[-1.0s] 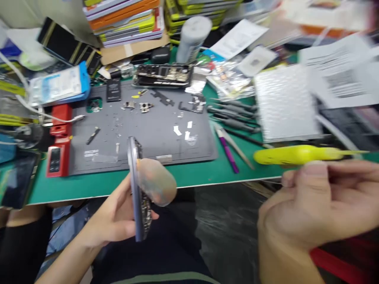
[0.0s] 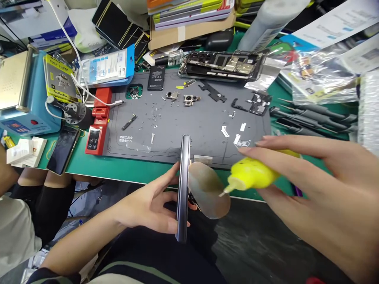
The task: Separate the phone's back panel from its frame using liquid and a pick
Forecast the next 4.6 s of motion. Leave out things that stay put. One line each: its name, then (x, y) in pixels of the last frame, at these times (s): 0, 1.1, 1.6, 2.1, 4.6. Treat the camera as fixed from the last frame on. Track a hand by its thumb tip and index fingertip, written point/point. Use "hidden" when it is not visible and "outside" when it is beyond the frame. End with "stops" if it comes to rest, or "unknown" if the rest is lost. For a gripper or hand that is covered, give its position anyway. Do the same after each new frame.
yellow squeeze bottle: hidden (237, 147) (238, 145) (240, 145) (372, 177)
left hand: (179, 237)/(181, 165) (177, 248)/(183, 164) (174, 247)/(183, 165) (179, 235)/(183, 165) (191, 241)/(180, 161)

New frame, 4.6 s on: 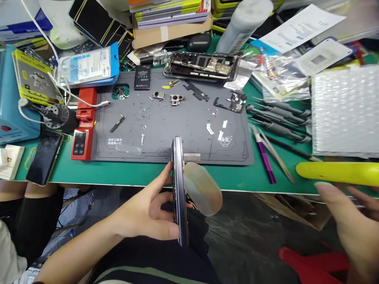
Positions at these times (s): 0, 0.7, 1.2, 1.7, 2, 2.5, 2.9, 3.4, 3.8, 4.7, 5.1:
partly disassembled folding phone: (179, 191) (178, 193) (177, 192) (177, 193) (177, 193) (176, 194) (177, 194) (177, 193) (177, 192) (164, 173) (163, 166)
thin oval pry pick: (203, 189) (205, 181) (204, 167) (203, 158) (202, 160) (202, 159) (203, 158) (209, 163) (207, 164) (193, 153) (193, 153)
long narrow dark hinge cover: (181, 191) (178, 193) (177, 192) (178, 193) (177, 193) (177, 194) (177, 194) (178, 193) (178, 192) (175, 171) (178, 164)
left hand: (187, 243)/(170, 161) (182, 254)/(175, 162) (178, 261)/(175, 164) (174, 262)/(175, 167) (173, 263)/(177, 167) (175, 260)/(175, 166) (174, 263)/(174, 166) (178, 260)/(171, 164) (177, 261)/(172, 161) (182, 224)/(146, 145) (176, 208)/(141, 141)

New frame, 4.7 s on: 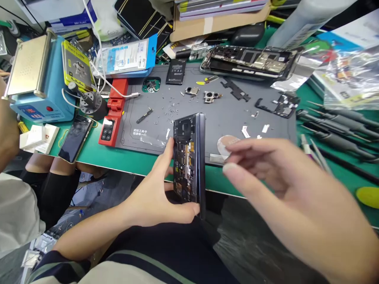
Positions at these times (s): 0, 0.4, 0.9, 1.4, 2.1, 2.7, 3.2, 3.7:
partly disassembled folding phone: (189, 166) (190, 158) (197, 154) (201, 152) (195, 151) (189, 151) (186, 153) (188, 171)
long narrow dark hinge cover: (203, 166) (208, 158) (215, 155) (219, 154) (216, 152) (216, 147) (234, 160) (251, 173)
left hand: (205, 217)/(171, 137) (199, 202)/(167, 132) (198, 197)/(171, 130) (200, 197)/(172, 130) (199, 189)/(168, 130) (195, 190)/(169, 128) (194, 190)/(168, 129) (203, 211)/(181, 143)
right hand: (222, 162)/(224, 151) (202, 180)/(206, 143) (200, 181)/(226, 123) (199, 182)/(231, 121) (205, 172)/(220, 122) (215, 170)/(216, 125) unknown

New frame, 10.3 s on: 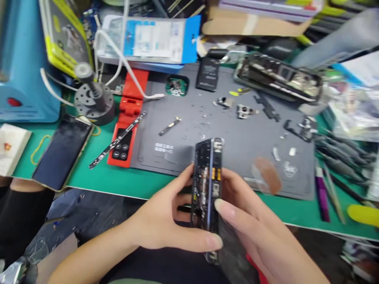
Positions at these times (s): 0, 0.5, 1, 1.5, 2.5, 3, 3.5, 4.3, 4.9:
partly disassembled folding phone: (207, 197) (213, 197) (214, 195) (214, 195) (224, 199) (227, 201) (236, 217) (237, 226) (245, 231)
left hand: (224, 266)/(199, 162) (231, 255)/(205, 162) (238, 255)/(209, 164) (243, 268)/(209, 164) (249, 266)/(210, 167) (254, 275)/(203, 166) outside/(211, 170) outside/(221, 177) outside/(230, 183)
right hand: (213, 193)/(202, 171) (224, 196)/(202, 169) (227, 198)/(204, 170) (228, 192)/(205, 169) (242, 211)/(215, 172) (256, 233)/(218, 175) (262, 204)/(252, 157) (282, 196)/(281, 195) (289, 208)/(284, 212)

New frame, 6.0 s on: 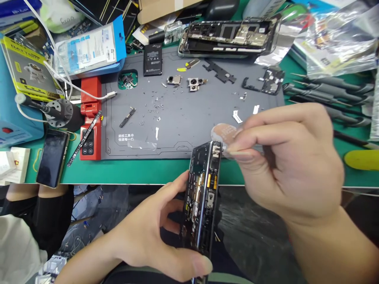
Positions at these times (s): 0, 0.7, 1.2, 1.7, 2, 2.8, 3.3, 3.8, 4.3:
partly disassembled folding phone: (201, 210) (202, 209) (189, 206) (200, 205) (204, 204) (178, 193) (168, 192) (162, 199) (177, 201)
thin oval pry pick: (226, 137) (226, 137) (226, 137) (226, 137) (226, 137) (226, 137) (265, 147) (225, 164) (282, 172)
small flat metal blade: (214, 151) (214, 151) (214, 151) (214, 151) (214, 151) (214, 151) (214, 151) (212, 150) (292, 148)
left hand: outside/(193, 169) outside/(196, 173) (152, 272)/(223, 207) (204, 270)/(216, 187) (214, 267)/(201, 169) (183, 241)/(187, 175) (171, 235)/(178, 175) (168, 243)/(174, 178) (181, 244)/(187, 179)
right hand: (216, 148)/(221, 153) (247, 157)/(258, 161) unknown

